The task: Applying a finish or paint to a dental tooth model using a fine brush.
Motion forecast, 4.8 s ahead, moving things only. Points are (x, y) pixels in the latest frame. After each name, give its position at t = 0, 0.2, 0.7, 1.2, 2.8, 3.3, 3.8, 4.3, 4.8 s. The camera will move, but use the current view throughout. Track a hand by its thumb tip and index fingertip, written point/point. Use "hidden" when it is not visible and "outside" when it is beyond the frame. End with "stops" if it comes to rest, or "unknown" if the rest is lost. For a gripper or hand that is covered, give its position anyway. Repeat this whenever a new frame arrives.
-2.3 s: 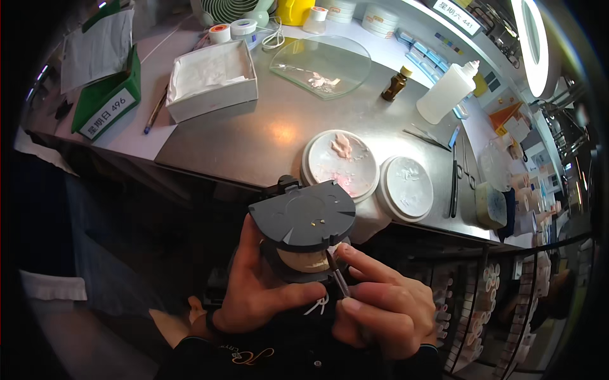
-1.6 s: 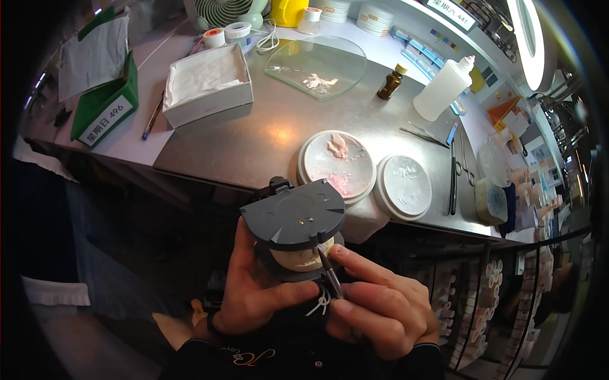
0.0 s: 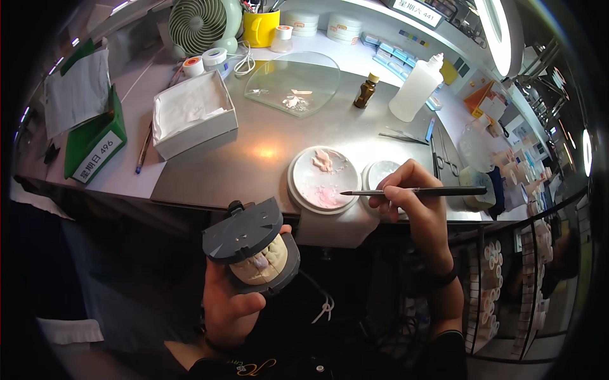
dental model on gray articulator: (251, 247) (252, 244) (251, 241) (269, 244) hidden hidden hidden (275, 251) (308, 246)
black-handled fine brush: (414, 192) (411, 188) (413, 194) (337, 307) (345, 313) (343, 316) (338, 317) (420, 255) (422, 247)
white tissue paper: (335, 228) (335, 228) (335, 228) (335, 228) (335, 228) (335, 228) (335, 228) (335, 228) (370, 254)
left hand: (263, 303)/(251, 213) (262, 298)/(249, 212) (263, 294)/(249, 212) (282, 298)/(269, 222) unknown
right hand: (392, 185)/(389, 186) (382, 185)/(387, 191) (387, 190)/(386, 193) (322, 306)/(338, 296) (322, 311)/(331, 295) (322, 307)/(339, 301) (322, 317)/(339, 304) (380, 241)/(385, 247) (380, 254)/(366, 276)

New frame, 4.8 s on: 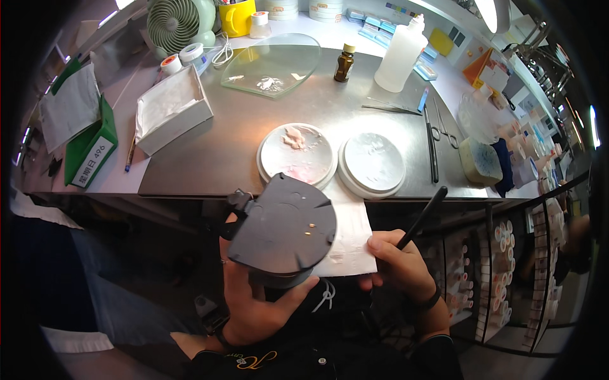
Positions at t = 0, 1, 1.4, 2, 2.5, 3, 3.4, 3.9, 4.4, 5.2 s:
dental model on gray articulator: (283, 230) (329, 227) (332, 226) (326, 224) (301, 224) (277, 242) (225, 230) (254, 234) (259, 229) (269, 227)
black-handled fine brush: (415, 228) (418, 228) (418, 228) (416, 225) (402, 228) (514, 189) (496, 189) (448, 186) (441, 189) (338, 301)
white tissue paper: (350, 237) hidden hidden hidden (347, 247) (331, 209) stops
left hand: (310, 285)/(245, 223) (312, 271)/(325, 244) (314, 269)/(329, 238) (314, 266)/(323, 236) (310, 277)/(282, 227) (296, 309)/(258, 216) (232, 295)/(227, 199) (253, 304)/(261, 201) (262, 292)/(267, 198) (287, 286)/(268, 203)
right hand: (366, 237)/(354, 261) (373, 246)/(345, 264) (372, 243)/(346, 260) (370, 242)/(346, 261) (371, 232)/(354, 235) (508, 166)/(486, 192) (474, 160)/(467, 170) (424, 171)/(424, 179) (415, 177)/(417, 184) (310, 302)/(326, 286)

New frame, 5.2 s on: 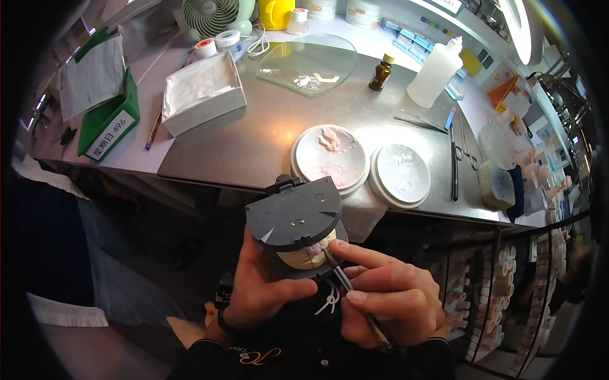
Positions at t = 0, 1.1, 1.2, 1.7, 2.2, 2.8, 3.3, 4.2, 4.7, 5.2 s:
dental model on gray articulator: (296, 225) hidden hidden (308, 220) (306, 220) (303, 220) (300, 221) (296, 222) (288, 231) (291, 232)
black-handled fine brush: (361, 304) (370, 300) (372, 303) (372, 304) (370, 303) (370, 304) (352, 300) (343, 299) (502, 200) (517, 186)
right hand: (332, 303)/(351, 289) (342, 290)/(356, 280) (343, 290)/(360, 282) (343, 289)/(357, 279) (341, 290)/(354, 280) (343, 293)/(358, 280) (332, 299)/(345, 286) (331, 297)/(341, 291) (495, 189)/(508, 175) (503, 171)/(502, 179)

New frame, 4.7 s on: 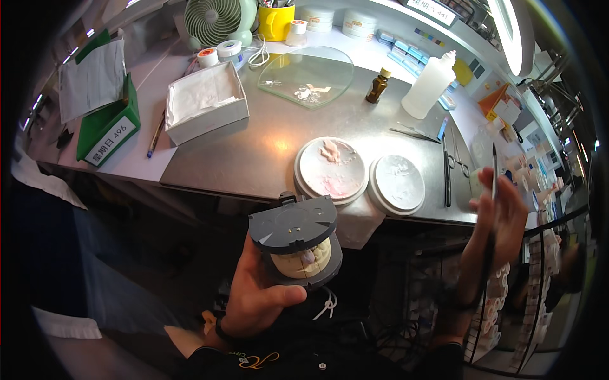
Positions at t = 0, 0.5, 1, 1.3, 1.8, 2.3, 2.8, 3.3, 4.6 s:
dental model on gray articulator: (296, 238) (301, 239) (313, 247) (316, 243) (313, 242) (304, 231) (303, 230) (296, 225) (297, 223)
black-handled fine brush: (494, 204) (508, 191) (456, 203) (456, 206) (457, 213) (452, 211) (375, 292) (354, 286) (375, 291)
left hand: (303, 289)/(294, 213) (309, 296)/(307, 209) (329, 306)/(314, 214) (326, 306)/(317, 212) (320, 312)/(315, 212) (308, 289)/(311, 205) (326, 292)/(315, 199) (326, 282)/(304, 200) (320, 282)/(306, 198)
right hand: (487, 194)/(500, 181) (495, 177)/(494, 184) (444, 191)/(437, 197) (444, 194)/(437, 200) (442, 203)/(440, 205) (453, 205)/(439, 204) (355, 303)/(369, 279) (336, 291)/(355, 279) (346, 284)/(368, 271)

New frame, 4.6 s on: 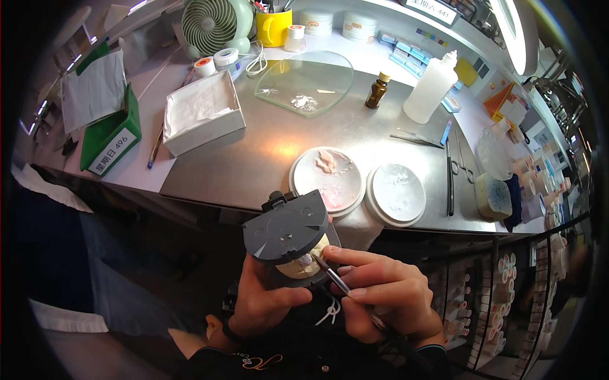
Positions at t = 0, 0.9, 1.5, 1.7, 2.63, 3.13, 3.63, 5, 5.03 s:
dental model on gray articulator: (289, 237) (288, 236) (286, 236) (284, 237) (283, 237) (299, 249) (307, 241) (299, 242) (297, 243)
black-handled fine brush: (364, 307) (360, 306) (345, 302) (341, 299) (368, 299) (504, 232) (357, 314) (344, 314) (343, 314)
left hand: (309, 296)/(301, 210) (304, 293)/(293, 217) (305, 295)/(299, 211) (308, 293)/(296, 210) (304, 292)/(291, 206) (304, 301)/(290, 219) (324, 298)/(297, 219) (318, 303)/(291, 218) (316, 303)/(292, 217)
right hand: (336, 298)/(356, 288) (333, 296)/(352, 288) (329, 298)/(347, 290) (325, 301)/(339, 288) (337, 308)/(364, 292) (493, 203)/(488, 214) (333, 324)/(346, 306) stops

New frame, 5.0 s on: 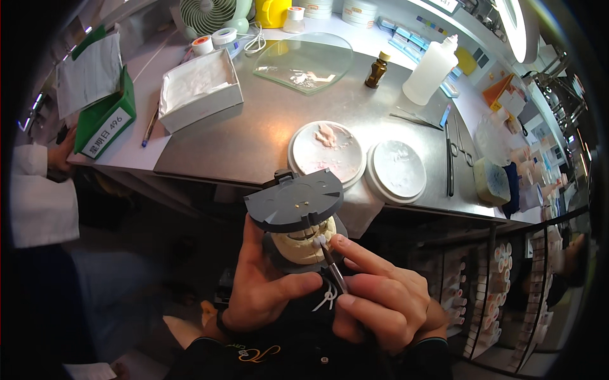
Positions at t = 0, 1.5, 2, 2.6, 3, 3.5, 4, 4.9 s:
dental model on gray articulator: (296, 217) (280, 217) (309, 230) (352, 231) (353, 230) (317, 242) (346, 254) (332, 247)
black-handled fine brush: (345, 293) (443, 239) (428, 235) (433, 234) (433, 237) (526, 214) (455, 295) (446, 269)
white tissue paper: (360, 211) (360, 211) (379, 235) (377, 224) (376, 217) (375, 209) stops
left hand: (317, 280)/(290, 192) (317, 283)/(260, 187) (314, 275)/(298, 236) (329, 264)/(342, 245) (327, 267)/(342, 245) (319, 303)/(299, 208) (335, 309)/(329, 221) unknown
right hand: (334, 301)/(346, 287) (387, 230)/(397, 236) (378, 253)/(355, 271) (393, 253)/(364, 267) (393, 252)/(365, 268) (515, 180)/(499, 195) (438, 311)/(442, 299) (424, 281)/(431, 269)

